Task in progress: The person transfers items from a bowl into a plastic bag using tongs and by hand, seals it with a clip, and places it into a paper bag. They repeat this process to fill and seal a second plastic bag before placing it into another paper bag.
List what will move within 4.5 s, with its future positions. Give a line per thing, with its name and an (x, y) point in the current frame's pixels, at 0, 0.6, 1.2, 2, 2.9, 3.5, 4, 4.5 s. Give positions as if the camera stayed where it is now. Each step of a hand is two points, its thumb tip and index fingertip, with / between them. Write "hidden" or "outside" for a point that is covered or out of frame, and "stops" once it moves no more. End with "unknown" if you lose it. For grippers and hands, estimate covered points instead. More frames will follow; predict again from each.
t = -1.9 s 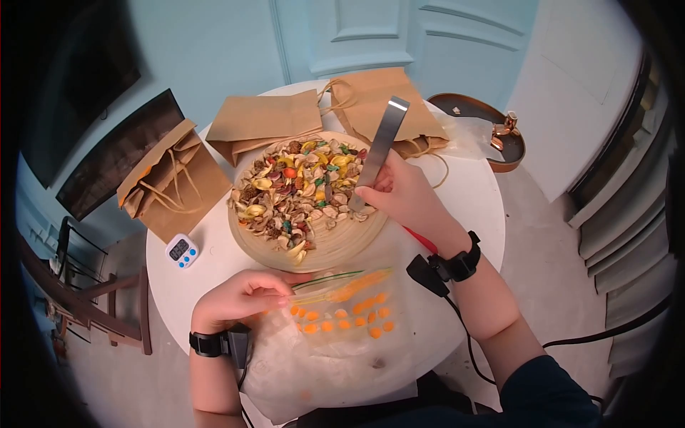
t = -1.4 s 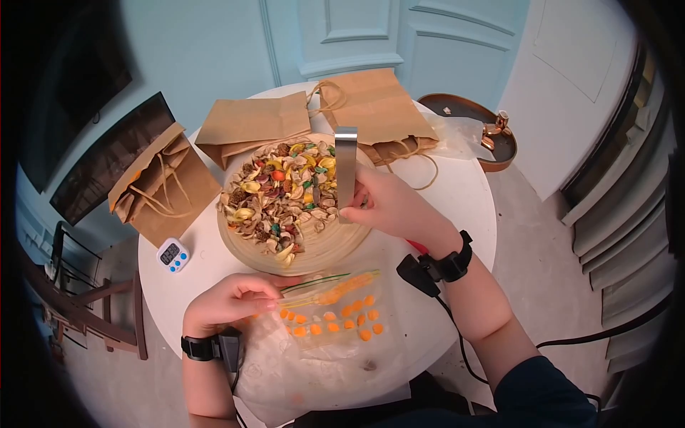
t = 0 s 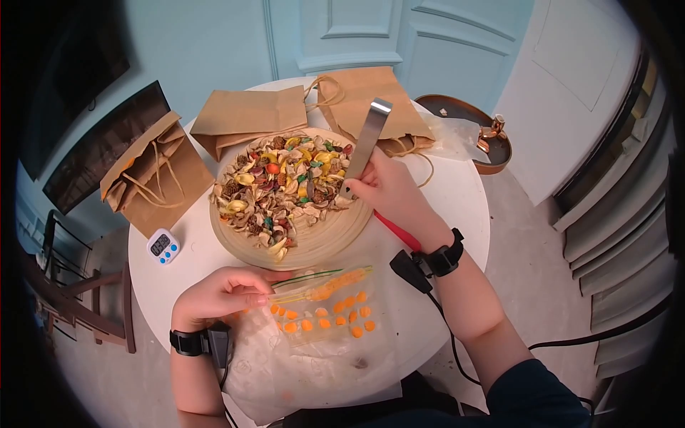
metal tongs: (364, 148) (356, 162) (356, 155) (417, 281) (371, 273) stops
clear zip bag with orange dots: (322, 323) (324, 328) (322, 329) (326, 354) (332, 364) (326, 368) (303, 382) (296, 393)
left hand: (267, 301)/(272, 302) (267, 303)/(271, 306) (265, 307)/(271, 309) (278, 324)/(280, 322) (279, 354)/(279, 351) (278, 362)/(277, 356) (243, 417)/(239, 407) (239, 396)/(205, 366)
right hand: (351, 186)/(354, 160) (329, 213)/(324, 184) (341, 195)/(348, 164) (433, 299)/(438, 278) (311, 325)/(318, 306) (286, 319)/(301, 310) (387, 317)/(382, 292) (378, 350)/(385, 339)

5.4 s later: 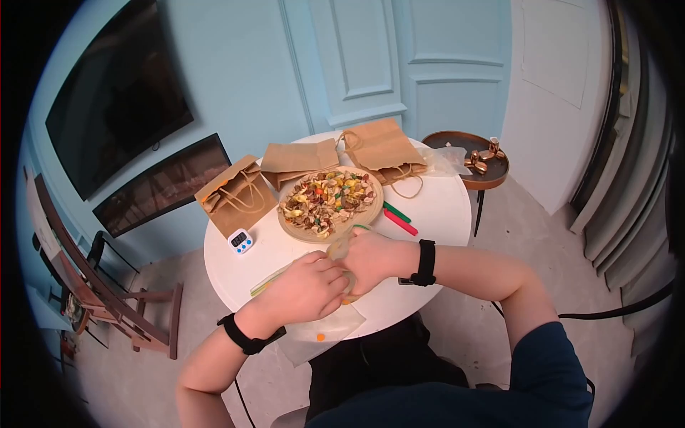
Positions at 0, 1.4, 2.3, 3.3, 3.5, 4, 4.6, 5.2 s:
metal tongs: (377, 234) (377, 234) (377, 234) (377, 234) (377, 234) (394, 250) (375, 162) (356, 174)
clear zip bag with orange dots: (310, 319) (306, 302) (290, 279) stops
left hand: (343, 297)/(341, 282) (301, 300)/(289, 275) (338, 302)/(335, 285) (342, 294)/(340, 276) (343, 290)/(339, 274) (325, 257)/(328, 251) (313, 256)/(325, 246) (313, 253)/(324, 245)
right hand: (351, 295)/(357, 271) (359, 263)/(344, 256) (358, 271)/(350, 269) (353, 275)/(349, 273) (354, 270)/(351, 274) (408, 268)/(419, 252) (378, 159)/(366, 170) (341, 193)/(344, 184)

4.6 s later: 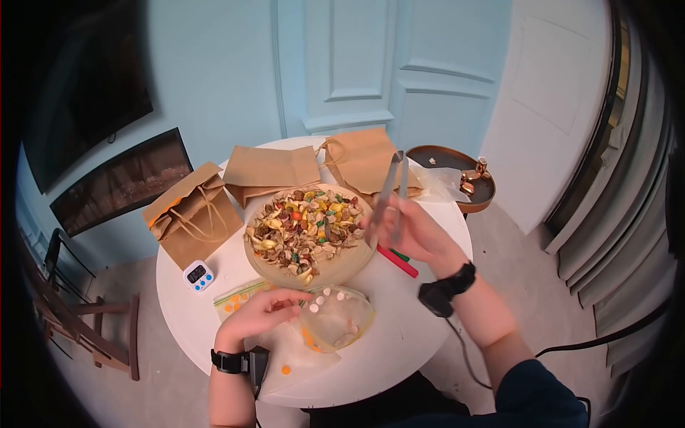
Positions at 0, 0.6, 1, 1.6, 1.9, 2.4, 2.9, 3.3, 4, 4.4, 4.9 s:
metal tongs: (390, 197) (348, 200) (344, 208) (342, 231) (359, 202) (361, 198) (347, 214) (339, 221) (338, 226) (321, 232) (254, 220)
left hand: (297, 312)/(312, 298) (298, 308)/(310, 296) (298, 307)/(310, 296) (298, 307)/(310, 296) (298, 307)/(310, 296) (297, 307)/(310, 297) (298, 307)/(311, 296) (298, 308)/(310, 296) (289, 305)/(300, 289) (321, 283)/(312, 241) (282, 250)/(273, 223)
right hand: (396, 195)/(378, 207) (329, 224)/(332, 212) (330, 228)/(335, 226) (333, 269)/(323, 251) (341, 227)/(343, 213) (339, 224)/(340, 210) (331, 247)/(325, 231) (329, 248)/(324, 236) (324, 263)/(314, 246) (317, 274)/(309, 255) (353, 300)/(361, 285)

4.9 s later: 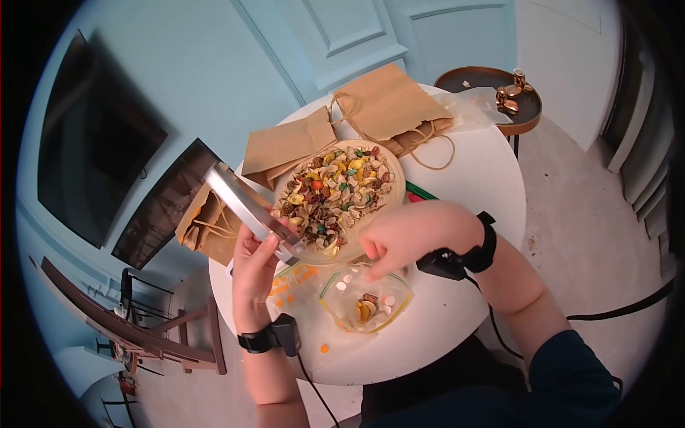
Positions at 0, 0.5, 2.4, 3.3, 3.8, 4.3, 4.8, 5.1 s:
metal tongs: (252, 212) (285, 219) (269, 230) (274, 205) (264, 207) (249, 196) (263, 190) (240, 194)
left hand: (280, 237)/(274, 208) (304, 230)/(296, 214) (294, 234)/(283, 225) (296, 219)/(286, 203) (287, 221)/(277, 209) (273, 212)/(262, 197) (284, 206)/(274, 192) (261, 199)/(253, 189)
right hand: (366, 277)/(380, 254) (368, 267)/(386, 268) stops

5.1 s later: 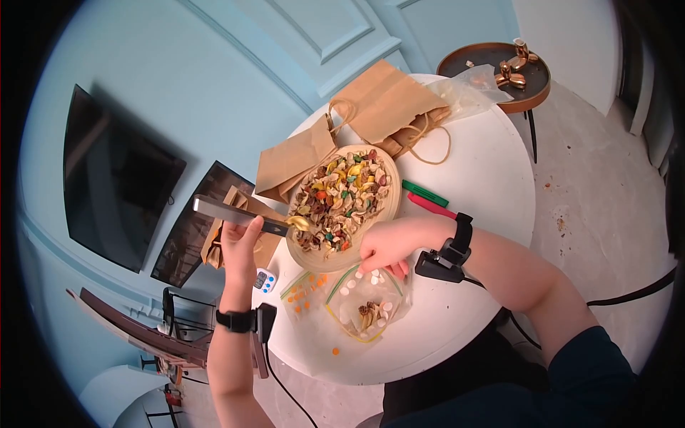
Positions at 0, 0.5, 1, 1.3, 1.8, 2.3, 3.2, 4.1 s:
metal tongs: (242, 218) (286, 283) (276, 267) (287, 256) (305, 266) (272, 272) (290, 304) (287, 268)
left hand: (260, 220)/(254, 212) (311, 293)/(292, 274) (288, 276)/(286, 260) (205, 261)/(226, 241) (308, 291)/(301, 276) (276, 287)/(262, 275) (281, 322)/(277, 318) (285, 277)/(279, 273)
right hand: (362, 271)/(389, 271) (362, 270)/(387, 270) (329, 279)/(317, 261) (330, 264)/(325, 254) (325, 264)/(315, 245) (338, 201)/(335, 187) (343, 196)/(339, 180) (344, 195)/(341, 180)

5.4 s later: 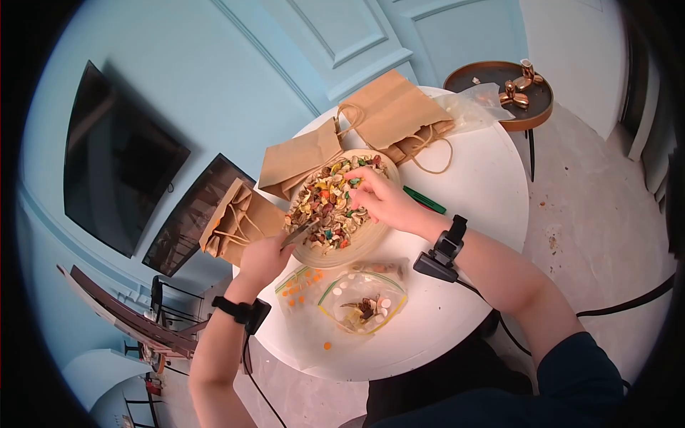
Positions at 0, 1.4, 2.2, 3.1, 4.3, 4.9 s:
metal tongs: (291, 238) (286, 227) (285, 227) (287, 240) (294, 225) (298, 253)
left hand: (292, 250)/(282, 244) (281, 243)/(272, 245) (285, 239)/(271, 240) (281, 263)/(270, 264) (291, 236)/(280, 233) (291, 273)/(283, 262)
right hand: (352, 194)/(349, 183) (353, 188)/(373, 207) stops

